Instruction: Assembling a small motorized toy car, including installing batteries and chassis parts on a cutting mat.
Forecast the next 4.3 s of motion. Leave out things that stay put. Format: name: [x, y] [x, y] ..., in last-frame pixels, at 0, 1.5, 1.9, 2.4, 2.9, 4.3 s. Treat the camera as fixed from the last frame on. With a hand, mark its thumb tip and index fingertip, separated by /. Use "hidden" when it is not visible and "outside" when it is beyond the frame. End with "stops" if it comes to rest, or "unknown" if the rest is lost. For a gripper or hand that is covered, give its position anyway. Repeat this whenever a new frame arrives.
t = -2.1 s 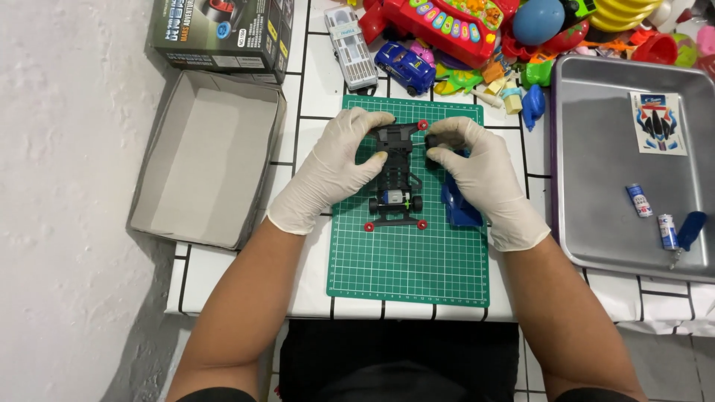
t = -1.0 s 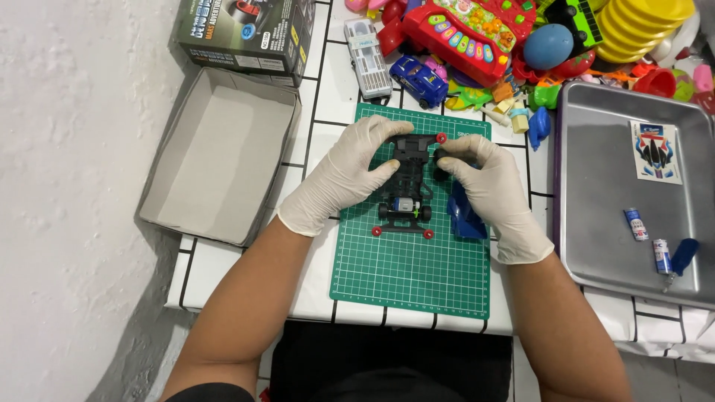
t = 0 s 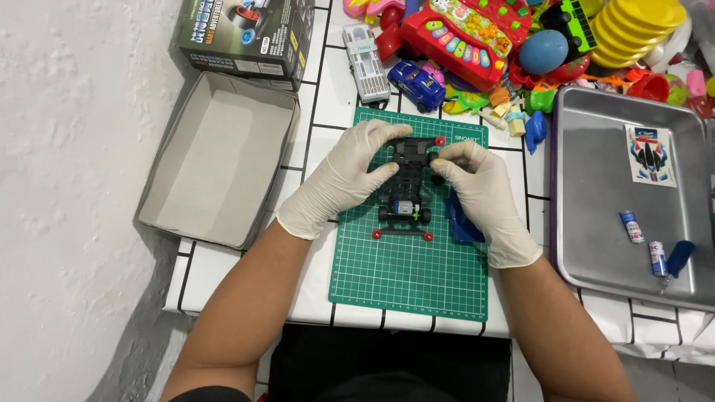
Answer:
black toy car chassis: [408, 185] [451, 160] [438, 164] [438, 165] [439, 164] [440, 169]
small black wheel with axle: [433, 157] [486, 131] [470, 136] stops
small black wheel: hidden [392, 120] [407, 127] [413, 129] [415, 131] [414, 143]
left hand: [397, 164]/[412, 128] [399, 123]/[401, 106] [407, 131]/[407, 125] [412, 137]/[406, 132] [416, 142]/[407, 135] [422, 154]/[413, 145]
right hand: [427, 162]/[436, 152] [461, 134]/[484, 133] [447, 143]/[467, 136] stops

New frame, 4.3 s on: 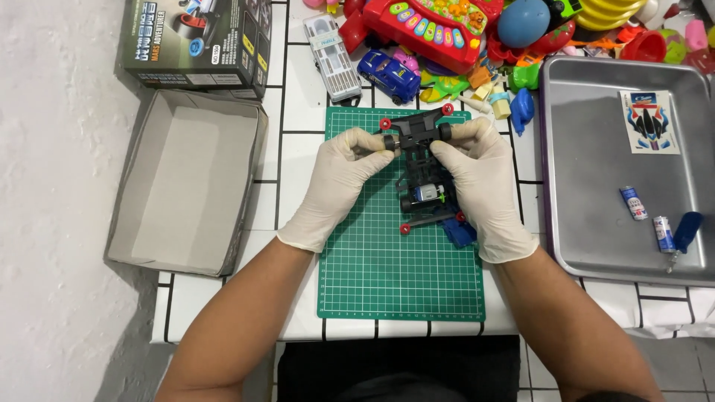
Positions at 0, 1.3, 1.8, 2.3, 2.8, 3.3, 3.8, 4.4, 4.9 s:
black toy car chassis: [421, 168] [410, 169] [411, 170] [411, 171] [403, 167] [390, 159] [397, 170] [402, 183] [407, 185]
small black wheel with axle: [445, 132] [436, 137] [439, 137] [439, 137] [429, 131] [414, 127] [425, 146] hidden hidden
small black wheel: [389, 143] [381, 143] [384, 141] [384, 141] [376, 135] [362, 125] [377, 134] [391, 143] [396, 145]
blue and white AA battery: [633, 203] [633, 203] [633, 203] [633, 203] [633, 203] [620, 185] [605, 165] [428, 137] [427, 143]
left hand: [399, 155]/[388, 146] [398, 149]/[387, 130] [404, 148]/[391, 123] [418, 165]/[416, 156] [402, 154]/[401, 147] [381, 140]/[394, 140] [389, 147]/[419, 157] [401, 170]/[415, 156] [410, 172]/[421, 153]
right hand: [428, 144]/[447, 131] [420, 149]/[441, 140] [421, 147]/[443, 138] [419, 148]/[462, 116] [442, 136]/[472, 126] [613, 182]/[626, 160] [595, 175]/[605, 165] [418, 167]/[417, 129] [419, 170]/[416, 133]

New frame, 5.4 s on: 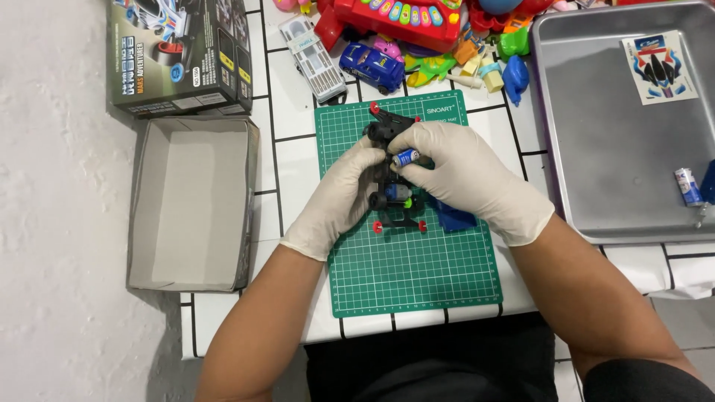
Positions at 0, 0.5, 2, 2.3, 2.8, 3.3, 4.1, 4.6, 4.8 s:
black toy car chassis: [394, 171] [391, 170] [393, 162] [389, 160] [365, 148] [384, 154] stops
small black wheel with axle: hidden hidden hidden hidden [388, 118] [405, 119] stops
small black wheel: [374, 132] [368, 134] [364, 129] [359, 127] [339, 114] [354, 123] stops
blue and white AA battery: [406, 157] [397, 159] [398, 148] [403, 144] [418, 136] [412, 129] [378, 149] stops
left hand: [394, 157]/[403, 132] [384, 147]/[390, 125] [378, 141]/[383, 120] [374, 138]/[378, 117] [352, 126]/[359, 109] [366, 133]/[383, 123] [368, 135]/[377, 119] [368, 130]/[373, 110] [372, 132]/[375, 110]
right hand: [401, 168]/[394, 151] [396, 165]/[383, 151] [391, 155]/[388, 140] [401, 148]/[395, 139] [420, 144]/[411, 114] [414, 136]/[415, 106] [390, 168]/[374, 143] [387, 161]/[380, 140] [384, 165]/[385, 144]

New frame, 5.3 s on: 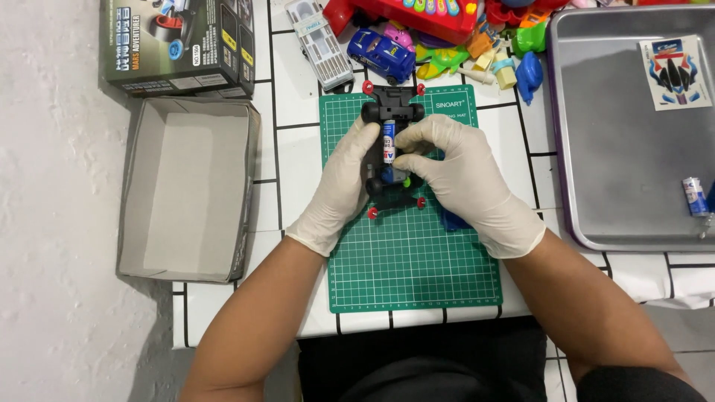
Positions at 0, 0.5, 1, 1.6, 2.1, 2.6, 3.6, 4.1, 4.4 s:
black toy car chassis: [392, 150] [389, 145] [410, 149] [405, 154] [406, 151] [406, 155] [419, 167] stops
small black wheel with axle: [417, 112] [414, 105] [435, 110] [431, 117] [432, 116] [432, 115] hidden hidden hidden
small black wheel: [370, 112] [360, 110] [377, 118] [376, 120] [379, 119] [379, 123] [398, 136] stops
blue and white AA battery: [389, 142] [381, 137] [401, 144] [398, 146] [399, 144] [399, 149] [414, 160] stops
blue and white AA battery: [695, 197] [695, 197] [692, 188] [488, 141] [418, 142] [407, 152] [426, 165] stops
left hand: [381, 124]/[393, 103] [394, 140]/[393, 111] [410, 148]/[422, 128] [405, 148]/[418, 128] [409, 151]/[412, 120] [415, 153]/[418, 124] [437, 185]/[415, 114] [434, 183]/[406, 109] [434, 184]/[406, 110]
right hand: [393, 161]/[395, 142] [488, 147]/[481, 136] [686, 190]/[699, 192] [489, 146]/[483, 99] [407, 150]/[422, 114] [418, 149]/[416, 115] [427, 141]/[439, 105] [426, 142]/[440, 119] [427, 140]/[439, 119]

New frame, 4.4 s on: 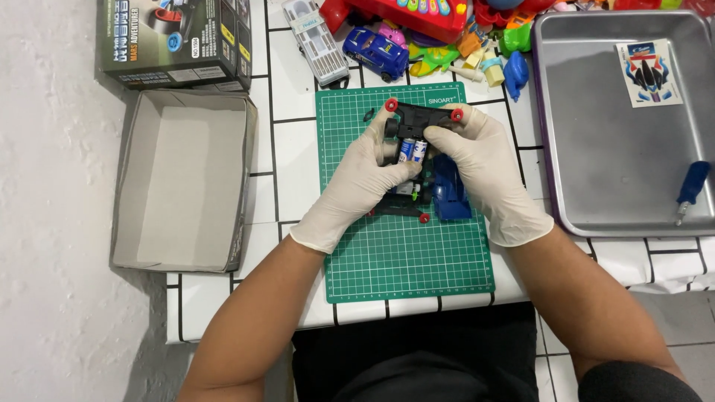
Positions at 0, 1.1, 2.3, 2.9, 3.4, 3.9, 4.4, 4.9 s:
black toy car chassis: [411, 160] [412, 160] [408, 150] [407, 149] [409, 150] [394, 141] [376, 136] [370, 133]
small black wheel with axle: hidden hidden [425, 108] [413, 106] [419, 107] [414, 107] [395, 106] [391, 102]
small black wheel: [391, 128] [391, 127] [382, 120] [379, 130] [384, 127] [367, 107] [347, 101] [342, 97]
blue and white AA battery: [406, 152] [408, 153] [404, 144] [405, 142] [412, 142] [595, 122] [625, 143] [647, 158]
blue and white AA battery: [418, 153] [421, 153] [423, 134] [435, 142] [446, 149] [604, 167] [631, 173] [649, 177]
left hand: [426, 174]/[398, 103] [428, 177]/[399, 109] [409, 143]/[401, 93] [413, 148]/[404, 93] [415, 150]/[401, 86] [386, 131]/[397, 106] [366, 123]/[381, 105] [361, 124]/[365, 92]
right hand: [418, 131]/[429, 112] [416, 127]/[420, 99] [412, 142]/[425, 123] [400, 161]/[408, 143] [401, 158]/[408, 155] [605, 126]/[587, 91] [633, 182]/[620, 147] [437, 162]/[426, 157]

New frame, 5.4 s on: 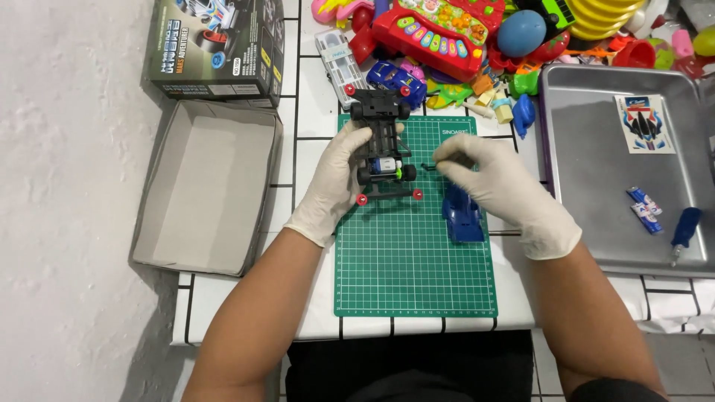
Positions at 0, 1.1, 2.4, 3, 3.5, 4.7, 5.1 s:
black toy car chassis: [384, 143] [410, 166] [409, 156] [414, 157] [411, 154] [415, 165] [416, 165]
small black wheel with axle: [404, 112] [435, 133] [432, 122] [436, 123] [431, 117] [440, 131] [441, 130]
small black wheel: [356, 112] [388, 135] [381, 131] [382, 137] [380, 128] [393, 134] [393, 134]
small black plastic clip: [432, 168] [411, 161] [412, 157] stops
left hand: [375, 133]/[378, 105] [401, 146]/[415, 138] [403, 148]/[408, 129] [412, 152]/[416, 132] [402, 148]/[408, 129] [416, 171]/[427, 136] [421, 170]/[430, 134]
right hand: [437, 168]/[433, 159] [418, 165]/[417, 148] [417, 157]/[430, 138] [423, 155]/[430, 140] [424, 155]/[434, 136] [426, 158]/[423, 147] [425, 158]/[422, 147]

